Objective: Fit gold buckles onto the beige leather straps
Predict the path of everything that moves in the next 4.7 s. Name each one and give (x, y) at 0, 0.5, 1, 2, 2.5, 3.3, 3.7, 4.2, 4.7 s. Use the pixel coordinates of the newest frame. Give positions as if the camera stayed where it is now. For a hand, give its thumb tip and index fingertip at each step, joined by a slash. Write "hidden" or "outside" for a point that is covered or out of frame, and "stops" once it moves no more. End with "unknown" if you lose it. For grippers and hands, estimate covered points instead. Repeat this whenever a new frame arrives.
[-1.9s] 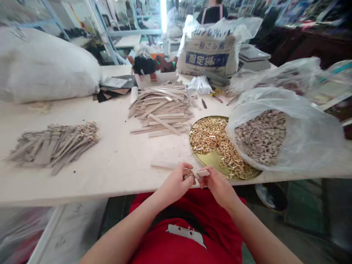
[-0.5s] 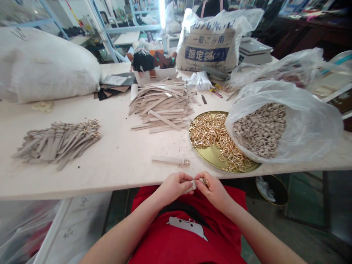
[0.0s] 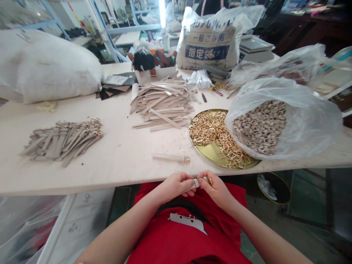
beige leather strap with gold buckle: (195, 183) (191, 180) (181, 157) (168, 153) stops
beige leather strap: hidden hidden hidden (184, 147) (198, 169) (190, 160) (154, 165) (157, 167) (184, 164)
small beige leather loop: hidden hidden hidden hidden hidden hidden (253, 137) (204, 159) (196, 158)
left hand: (196, 184)/(197, 188) (196, 184)/(190, 192) (182, 160)/(180, 167) (181, 139)/(182, 137) (192, 159)/(193, 155) (183, 156)/(182, 155) (152, 168)/(151, 167) (167, 168)/(167, 166) (187, 163)/(186, 171)
right hand: (200, 180)/(199, 182) (195, 179)/(192, 178) (186, 156)/(182, 154) (197, 157)/(189, 164) (254, 126)/(261, 125) (254, 140)/(254, 138) (254, 140)/(252, 132) (208, 159)/(205, 156) (200, 158)/(199, 154)

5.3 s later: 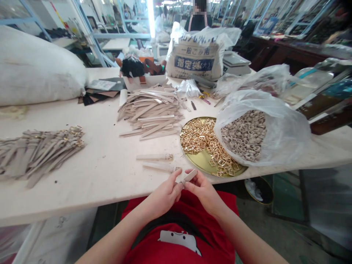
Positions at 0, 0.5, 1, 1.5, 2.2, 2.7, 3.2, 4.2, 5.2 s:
beige leather strap: (183, 183) (181, 174) (182, 171) (179, 176) (182, 184) (183, 188) (183, 188) (183, 187) (185, 182)
gold buckle: hidden hidden (192, 166) (192, 177) (191, 178) (183, 183) (180, 186) (182, 183) (180, 182)
small beige leather loop: (183, 183) (181, 174) (182, 171) hidden hidden hidden hidden hidden hidden
left hand: (181, 185)/(183, 171) (183, 176)/(184, 183) (189, 170)/(189, 172) (184, 174)/(184, 183) (181, 188)/(178, 195) (189, 187)/(187, 195) (187, 188)/(181, 192) (186, 185)/(181, 190) (183, 187)/(181, 192)
right hand: (185, 184)/(185, 174) (213, 161)/(213, 163) (194, 167)/(197, 169) (193, 178)/(190, 172) (193, 177)/(190, 171) (192, 180)/(188, 184) (186, 190)/(183, 182) (186, 187)/(187, 184) (186, 185)/(187, 185)

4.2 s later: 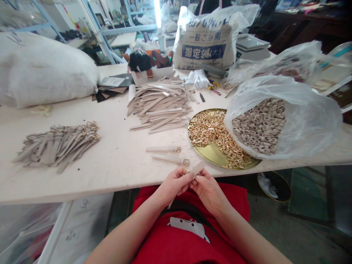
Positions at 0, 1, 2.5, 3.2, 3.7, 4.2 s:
beige leather strap: (190, 175) (191, 171) (206, 160) (195, 173) (195, 163) (197, 179)
gold buckle: (189, 172) (187, 172) hidden hidden (192, 166) (201, 174)
small beige leather loop: hidden hidden hidden (201, 167) (197, 168) (199, 179)
left hand: (193, 174)/(188, 179) (190, 176)/(188, 181) (201, 165)/(199, 174) (198, 171)/(196, 180) (192, 168)/(191, 163) (197, 178)/(195, 180)
right hand: (193, 176)/(194, 173) (193, 174)/(194, 175) (246, 134)/(253, 138) (203, 169)/(199, 164) (207, 158)/(200, 166) (200, 177)/(201, 181)

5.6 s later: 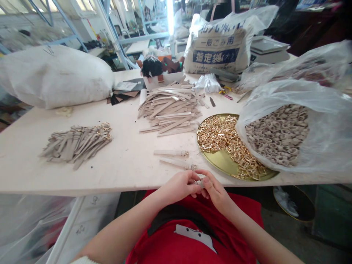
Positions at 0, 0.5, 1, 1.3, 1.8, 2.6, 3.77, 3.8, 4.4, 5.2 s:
beige leather strap with gold buckle: (177, 164) (179, 158) (166, 157) stops
beige leather strap: (200, 184) (183, 165) (167, 162) stops
beige leather strap: hidden hidden hidden (180, 129) (203, 160) (198, 182) (196, 185) (196, 185) (196, 170) (190, 173)
gold buckle: (207, 185) (192, 169) (183, 163) stops
small beige leather loop: hidden hidden hidden hidden hidden (219, 166) (208, 179) (208, 178) (201, 167) hidden
left hand: (203, 188)/(203, 188) (185, 166)/(184, 149) (173, 144)/(173, 139) (176, 133)/(176, 134) (200, 160)/(198, 160) (206, 180)/(205, 182) (201, 186)/(204, 172) (201, 185)/(204, 171) (200, 169)/(201, 158) (200, 162)/(200, 165)
right hand: (204, 178)/(196, 174) (193, 160)/(192, 153) (182, 155)/(180, 147) (219, 150)/(213, 143) (267, 140)/(266, 140) (220, 165)/(215, 160) (209, 178)/(209, 176) (209, 178)/(208, 176) (203, 166)/(201, 168) (211, 160)/(211, 162)

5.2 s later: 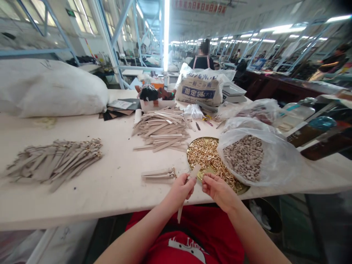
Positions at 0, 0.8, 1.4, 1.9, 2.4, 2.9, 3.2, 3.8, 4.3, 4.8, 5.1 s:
beige leather strap: (187, 189) (195, 196) (193, 193) (193, 195) (192, 194) (191, 187) (193, 188) (198, 192) (199, 190) (198, 192) (196, 198)
gold buckle: (204, 178) (206, 194) (207, 176) (205, 178) (205, 180) (208, 182) (210, 188) (204, 183) (200, 187) (199, 188) (197, 188)
left hand: (196, 179)/(195, 181) (207, 194)/(204, 198) (199, 187)/(201, 188) (199, 190)/(200, 193) (197, 192)/(199, 195) (193, 188)/(191, 185) (190, 188)/(193, 185) (201, 193)/(199, 195) (204, 189)/(201, 196) (203, 190)/(198, 194) (202, 190)/(196, 193)
right hand: (204, 177)/(203, 179) (206, 193)/(198, 191) (209, 176)/(208, 173) (206, 178)/(205, 174) (206, 179)/(204, 176) (210, 180)/(208, 177) (211, 187)/(208, 182) (207, 183)/(203, 181) (203, 183)/(198, 186) (204, 183)/(202, 189) (200, 187)/(200, 189)

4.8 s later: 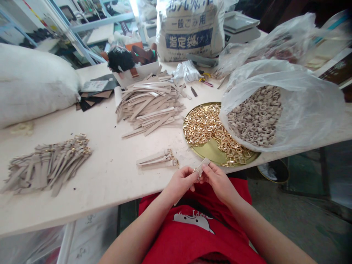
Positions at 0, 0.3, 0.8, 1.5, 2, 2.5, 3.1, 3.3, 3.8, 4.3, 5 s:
beige leather strap: (195, 176) (194, 183) (193, 177) (186, 161) (191, 163) (198, 174) (194, 161) (195, 163) (192, 166) (194, 173) (195, 178)
gold buckle: (196, 171) (194, 171) (191, 175) hidden hidden hidden hidden hidden (192, 164) (192, 172) (207, 172)
small beige leather loop: hidden hidden hidden hidden hidden hidden (204, 157) (202, 159) (195, 161) (195, 173) (197, 177)
left hand: (201, 174)/(196, 178) (200, 174)/(194, 177) (193, 177)/(189, 181) (191, 158)/(189, 164) (195, 161)/(191, 169) (202, 173)/(195, 179) (197, 162)/(196, 167) (198, 164)/(196, 170) (194, 167)/(199, 169) (192, 173)/(187, 173) (196, 187)/(197, 180)
right hand: (202, 165)/(200, 172) (198, 171)/(198, 171) (196, 177)/(195, 177) (226, 130)/(224, 132) (250, 126)/(248, 125) (255, 123)/(249, 124) (207, 154)/(197, 157) (206, 156)/(196, 157) (199, 157)/(197, 162) (197, 168)/(197, 171) (198, 173)/(200, 169)

